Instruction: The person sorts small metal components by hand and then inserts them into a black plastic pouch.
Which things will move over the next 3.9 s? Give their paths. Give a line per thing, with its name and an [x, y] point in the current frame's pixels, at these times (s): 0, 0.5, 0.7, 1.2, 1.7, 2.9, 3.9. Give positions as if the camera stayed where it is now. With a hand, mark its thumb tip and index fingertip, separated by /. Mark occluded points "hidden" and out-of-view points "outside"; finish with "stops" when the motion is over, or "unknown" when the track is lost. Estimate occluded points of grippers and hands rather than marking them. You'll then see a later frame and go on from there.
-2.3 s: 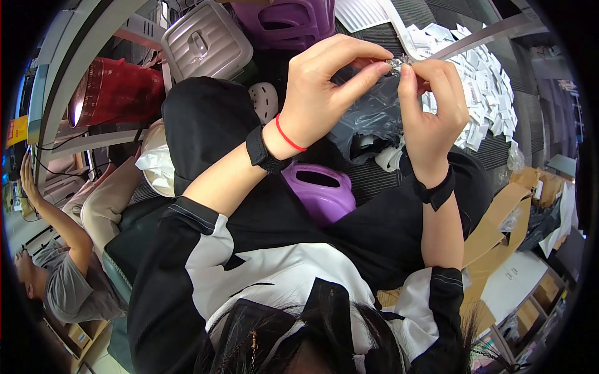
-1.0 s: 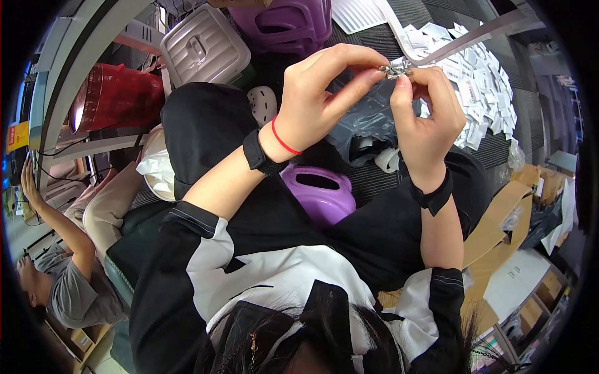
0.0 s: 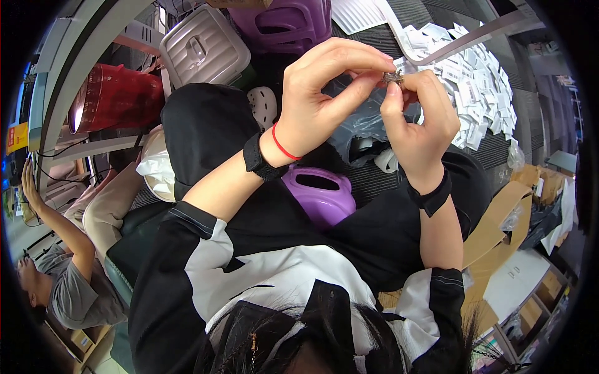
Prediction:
small silver metal parts bunch: [392, 77] [393, 69] [393, 71] [393, 70] [395, 72] [392, 69] [376, 71]
left hand: [369, 75]/[383, 63] [380, 84]/[384, 49] [380, 84]/[367, 21] [381, 82]/[350, 6] [379, 76]/[349, 10] [368, 78]/[375, 62] [369, 82]/[377, 51]
right hand: [390, 85]/[397, 87] [395, 79]/[402, 87] [394, 79]/[401, 89] [396, 80]/[402, 85] [396, 87]/[398, 94] [386, 85]/[386, 89] [387, 83]/[388, 68]

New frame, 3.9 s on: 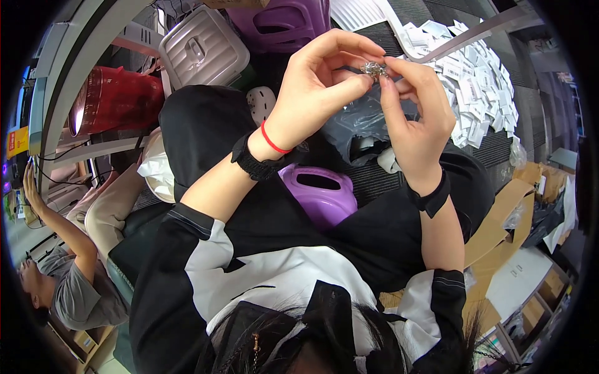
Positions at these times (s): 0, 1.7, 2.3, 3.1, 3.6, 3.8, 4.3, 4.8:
small silver metal parts bunch: [373, 69] [383, 72] [372, 71] [373, 68] [379, 74] [378, 79] [382, 84] [385, 89]
left hand: [367, 80]/[374, 49] [376, 82]/[382, 56] [367, 75]/[374, 58] [375, 80]/[372, 50] [380, 87]/[376, 54] [380, 95]/[378, 59] [381, 103]/[381, 64] [383, 105]/[381, 74]
right hand: [385, 81]/[386, 66] [397, 76]/[395, 67] [386, 81]/[384, 70] [387, 76]/[385, 66] [393, 80]/[391, 71] [394, 85]/[393, 75] [396, 94]/[395, 81] [396, 98]/[396, 83]

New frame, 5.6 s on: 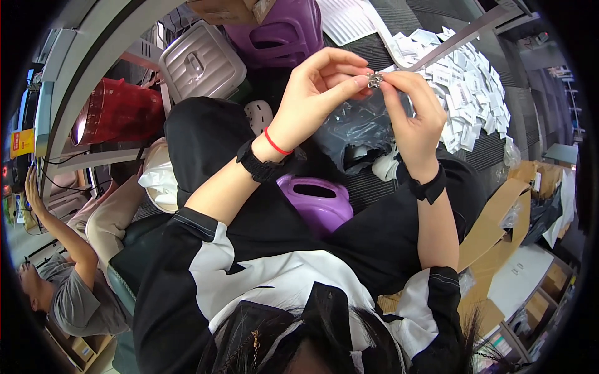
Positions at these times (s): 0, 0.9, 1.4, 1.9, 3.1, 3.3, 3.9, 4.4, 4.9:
small silver metal parts bunch: [374, 80] [356, 70] [359, 67] [362, 65] [352, 65] [351, 65] [344, 53] [332, 51] [323, 32]
left hand: [362, 81]/[365, 65] [346, 66]/[352, 65] [349, 63]/[355, 55] [355, 76]/[361, 58] [358, 68]/[354, 67] [354, 71]/[348, 58] [346, 61]/[342, 57] [336, 61]/[333, 45] [320, 42]/[317, 24]
right hand: [384, 86]/[386, 78] [365, 79]/[368, 68] [361, 80]/[367, 61] [369, 73]/[370, 62] [360, 83]/[362, 67] [358, 81]/[359, 64] [467, 8]/outside unknown

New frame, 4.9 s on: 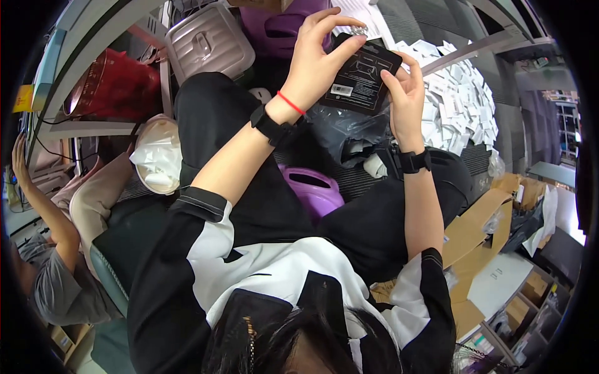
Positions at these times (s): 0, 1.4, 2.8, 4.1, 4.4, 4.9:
black plastic pouch: [360, 77] [386, 52] [394, 60] [386, 68] [387, 67] [398, 71]
left hand: [356, 39]/[353, 23] [361, 51]/[358, 45] [375, 54]/[372, 70] [385, 88]/[384, 61] [389, 87]/[388, 62] [390, 79]/[396, 67]
right hand: [385, 71]/[390, 54] [399, 67]/[396, 63] [402, 76]/[401, 59] [397, 72]/[392, 68] [405, 73]/[396, 69] [405, 73]/[395, 72]

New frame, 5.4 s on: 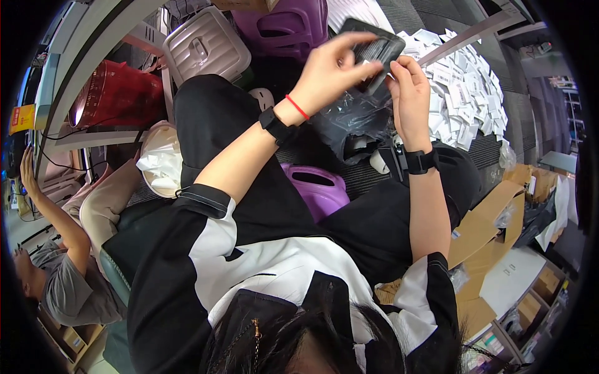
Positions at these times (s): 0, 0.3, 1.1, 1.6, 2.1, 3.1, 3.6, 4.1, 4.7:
black plastic pouch: [373, 54] [374, 47] [367, 53] [385, 49] [381, 56] [363, 71] [368, 71] [379, 67] [376, 64]
left hand: [370, 62]/[367, 41] [342, 34]/[341, 29] [355, 60]/[361, 47] [371, 62]/[380, 53] [368, 75]/[376, 57] [349, 52]/[358, 62] [332, 37]/[338, 55] [348, 59]/[345, 70] [357, 75]/[345, 74]
right hand: [394, 64]/[390, 61] [408, 61]/[407, 56] [370, 55]/[363, 54] [388, 57]/[383, 59] [390, 68]/[386, 70] [402, 67]/[392, 71] [390, 63]/[378, 59] [399, 60]/[389, 55] [375, 70]/[426, 51]

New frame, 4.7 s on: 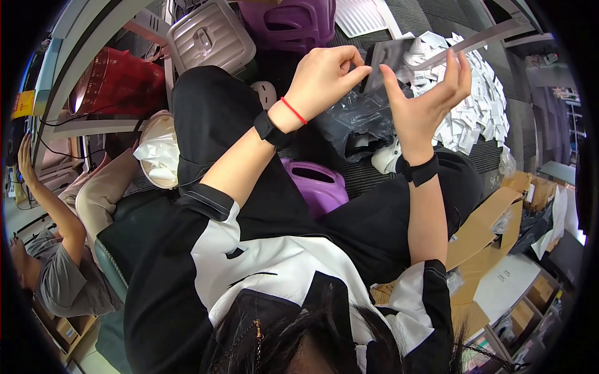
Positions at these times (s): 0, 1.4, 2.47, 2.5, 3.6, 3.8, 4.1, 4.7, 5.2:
small silver metal parts bunch: hidden hidden hidden hidden [361, 87] [365, 86] [374, 55] hidden hidden
black plastic pouch: [387, 62] [355, 61] [342, 55] [342, 53] [357, 74] [358, 74] [360, 74] [364, 70] [402, 34]
left hand: [367, 71]/[354, 69] [369, 86]/[357, 82] [355, 71]/[342, 73] [355, 71]/[342, 73] [362, 81]/[373, 92] [370, 84]/[383, 82] [380, 56]/[391, 26] unknown
right hand: [386, 67]/[438, 52] [374, 77]/[370, 82] [358, 66]/[364, 58] [357, 67]/[363, 57] [365, 88]/[365, 78] [364, 89]/[363, 80] [367, 86]/[368, 78] [373, 86]/[373, 76] [399, 56]/[405, 42]

